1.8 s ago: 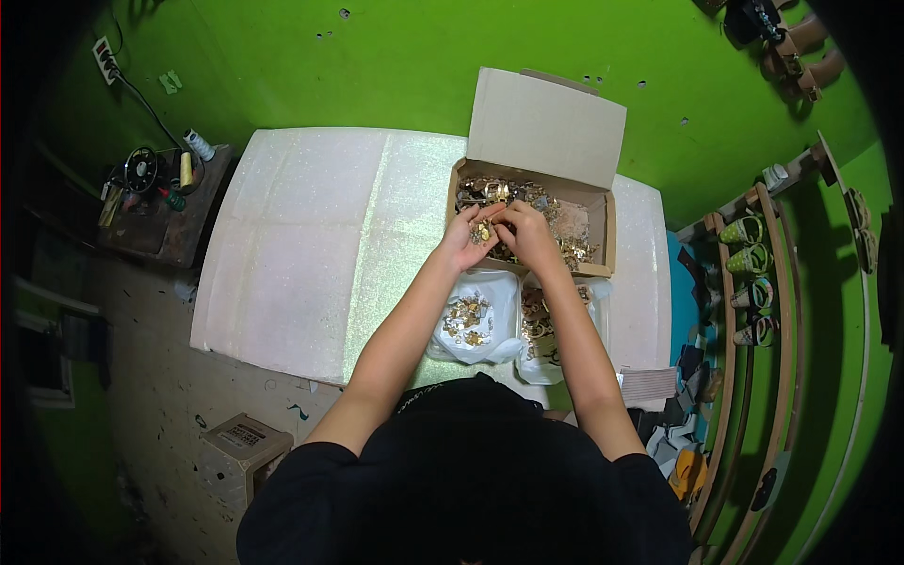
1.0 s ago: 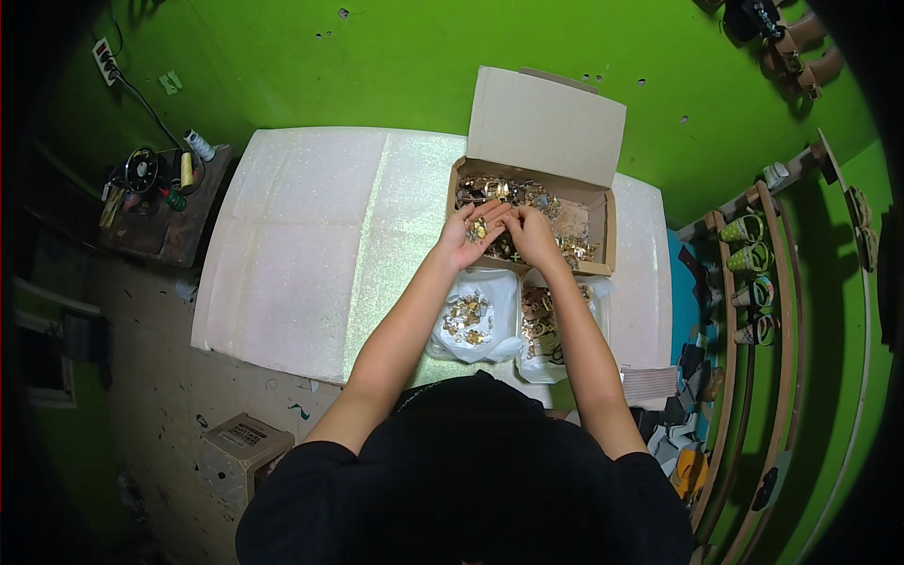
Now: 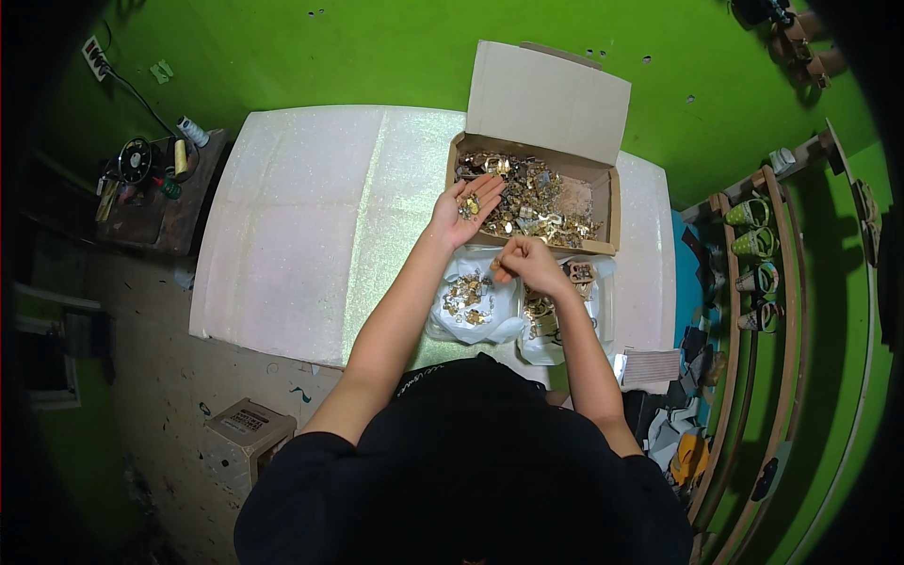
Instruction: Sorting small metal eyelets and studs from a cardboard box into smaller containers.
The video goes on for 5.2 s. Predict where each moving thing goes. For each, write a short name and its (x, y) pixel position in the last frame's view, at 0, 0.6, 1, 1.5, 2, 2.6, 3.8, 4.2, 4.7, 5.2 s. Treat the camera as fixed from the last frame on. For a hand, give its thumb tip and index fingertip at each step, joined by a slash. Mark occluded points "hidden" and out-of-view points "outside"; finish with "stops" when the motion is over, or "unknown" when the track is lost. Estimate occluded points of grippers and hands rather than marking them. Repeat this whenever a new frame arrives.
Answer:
right hand: (501, 257)/(502, 260) (506, 213)/(506, 208) (493, 209)/(503, 207) (495, 199)/(504, 200) (513, 212)/(508, 209) (494, 223)/(498, 215) (503, 207)/(504, 196) (505, 204)/(508, 196) (511, 198)/(513, 196) (506, 260)/(509, 252)

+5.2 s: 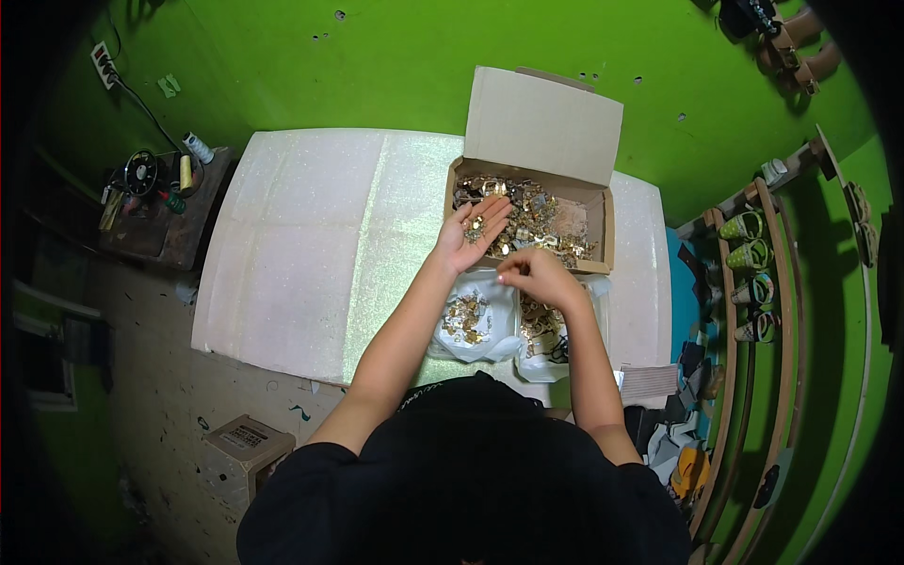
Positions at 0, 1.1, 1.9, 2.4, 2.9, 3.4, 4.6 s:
right hand: (503, 280)/(506, 273) (480, 228)/(481, 185) (472, 220)/(480, 189) (484, 211)/(486, 186) (511, 211)/(514, 183) (514, 225)/(515, 202) (491, 223)/(493, 218)

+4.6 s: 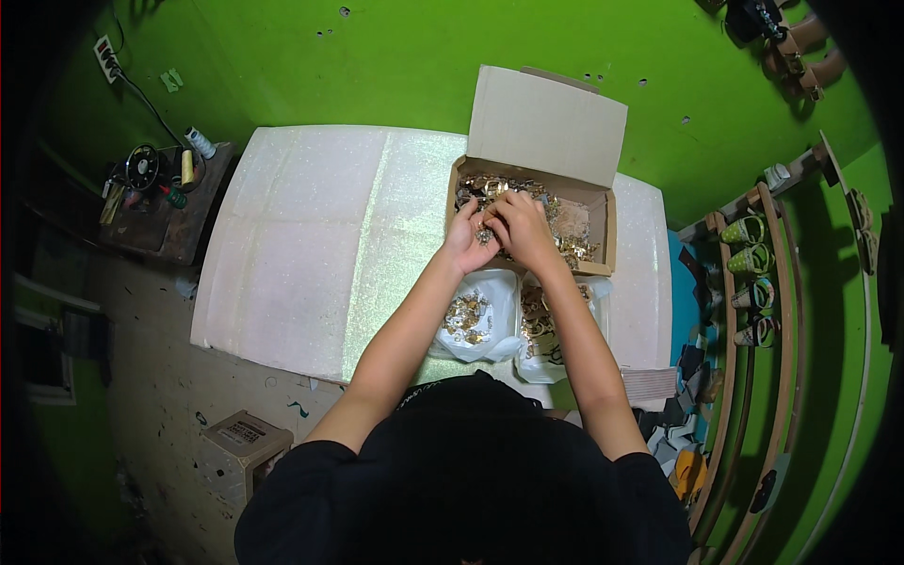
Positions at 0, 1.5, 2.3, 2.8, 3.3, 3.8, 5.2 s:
left hand: (475, 199)/(503, 202) (476, 198)/(503, 201) (487, 202)/(505, 206) (494, 206)/(506, 208) stops
right hand: (492, 222)/(493, 218) (497, 219)/(500, 213) (514, 209)/(512, 201) stops

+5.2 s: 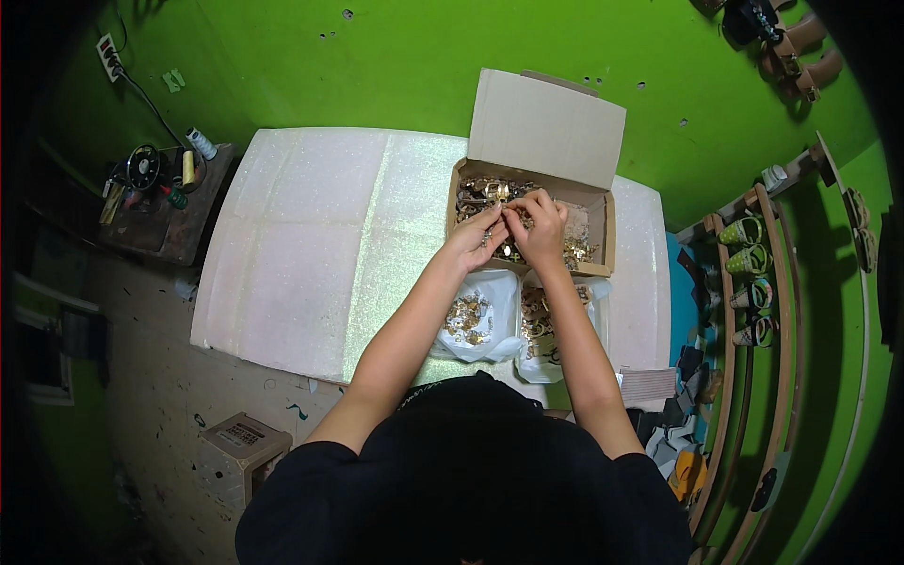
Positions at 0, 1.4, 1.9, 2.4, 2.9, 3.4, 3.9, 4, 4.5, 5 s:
right hand: (510, 212)/(515, 208) (512, 214)/(519, 208) (512, 214)/(517, 207) (510, 215)/(516, 209) (511, 215)/(516, 211) (511, 214)/(517, 210) (515, 215)/(518, 212) (515, 216)/(519, 213) (510, 212)/(513, 207) (530, 207)/(532, 203)

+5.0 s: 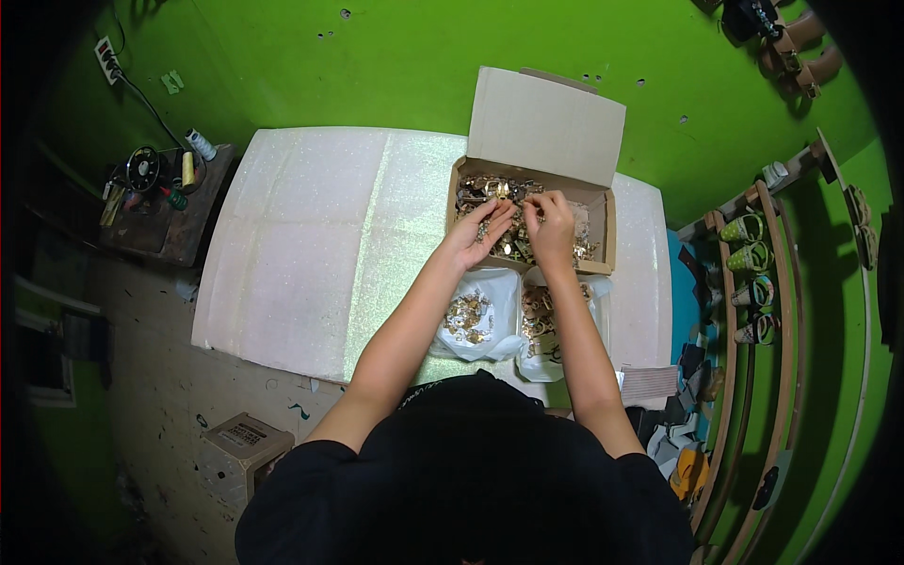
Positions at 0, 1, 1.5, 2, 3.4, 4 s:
left hand: (491, 200)/(502, 202) (495, 203)/(503, 204) (493, 205)/(503, 208) (471, 195)/(501, 196) stops
right hand: (530, 205)/(531, 201) (509, 212)/(514, 201) (509, 212)/(512, 205) (503, 253)/(502, 242) (500, 227)/(505, 217) (505, 219)/(502, 209)

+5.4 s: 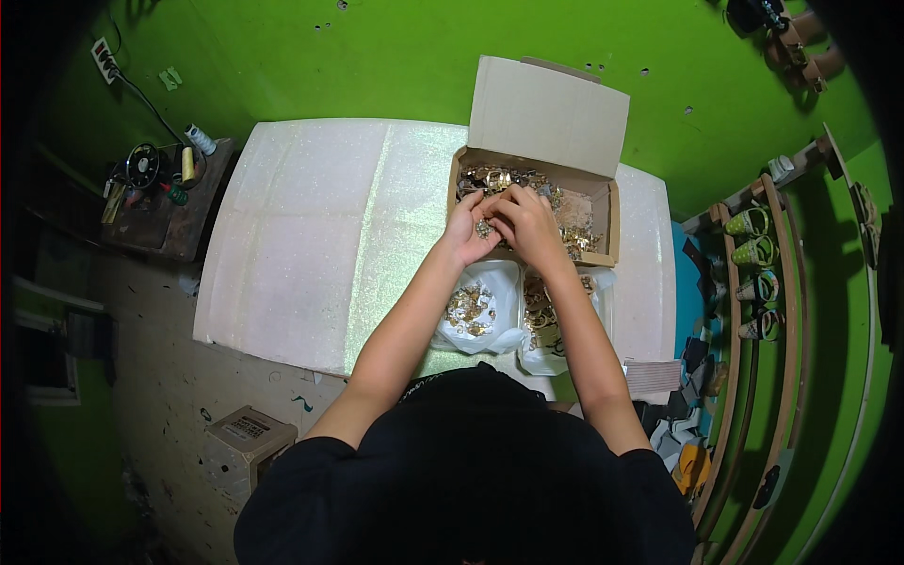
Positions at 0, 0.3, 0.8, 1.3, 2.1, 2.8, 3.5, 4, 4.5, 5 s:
right hand: (498, 221)/(494, 213) (500, 218)/(498, 207) (499, 222)/(494, 210) (506, 246)/(509, 241) (501, 218)/(502, 209) (505, 214)/(506, 208) (508, 251)/(500, 246) (506, 267)/(501, 264) (516, 221)/(515, 215) (507, 206)/(515, 203)

